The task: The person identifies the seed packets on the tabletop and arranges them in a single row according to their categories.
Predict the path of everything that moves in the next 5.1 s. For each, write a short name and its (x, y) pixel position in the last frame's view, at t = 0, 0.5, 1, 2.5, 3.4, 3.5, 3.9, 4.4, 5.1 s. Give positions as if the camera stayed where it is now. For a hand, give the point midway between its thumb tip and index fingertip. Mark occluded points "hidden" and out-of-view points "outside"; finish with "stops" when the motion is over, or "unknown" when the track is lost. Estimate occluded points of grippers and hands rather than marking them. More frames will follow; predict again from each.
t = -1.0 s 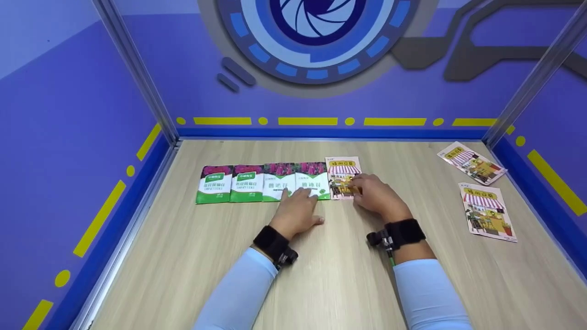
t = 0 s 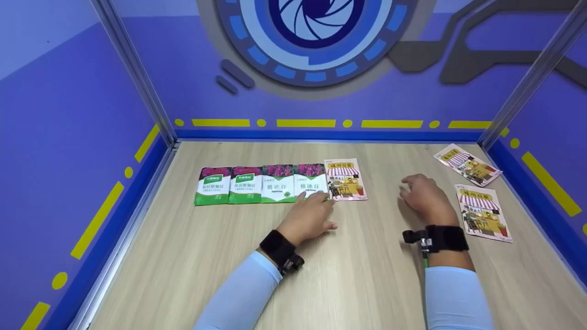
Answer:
pink seed packet with market stall picture: (483, 213) (487, 213) hidden (394, 179) (379, 177) stops
pink seed packet with market stall picture: (468, 164) (468, 164) (468, 164) (468, 164) (468, 164) (468, 164) (468, 164) (468, 164) (456, 159)
left hand: (338, 216) (347, 224) (344, 222) (342, 219) (339, 219) (338, 219) (339, 219) (342, 218) (355, 226)
right hand: (404, 189) (446, 198) unknown

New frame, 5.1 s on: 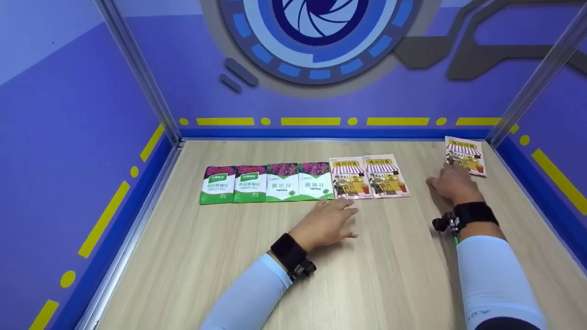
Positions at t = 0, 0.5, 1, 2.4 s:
pink seed packet with market stall picture: (465, 157) (463, 156) (446, 166) (419, 172)
left hand: (361, 225) (369, 236) (369, 236) (360, 227)
right hand: (439, 175) (439, 179) (434, 187) (416, 185)

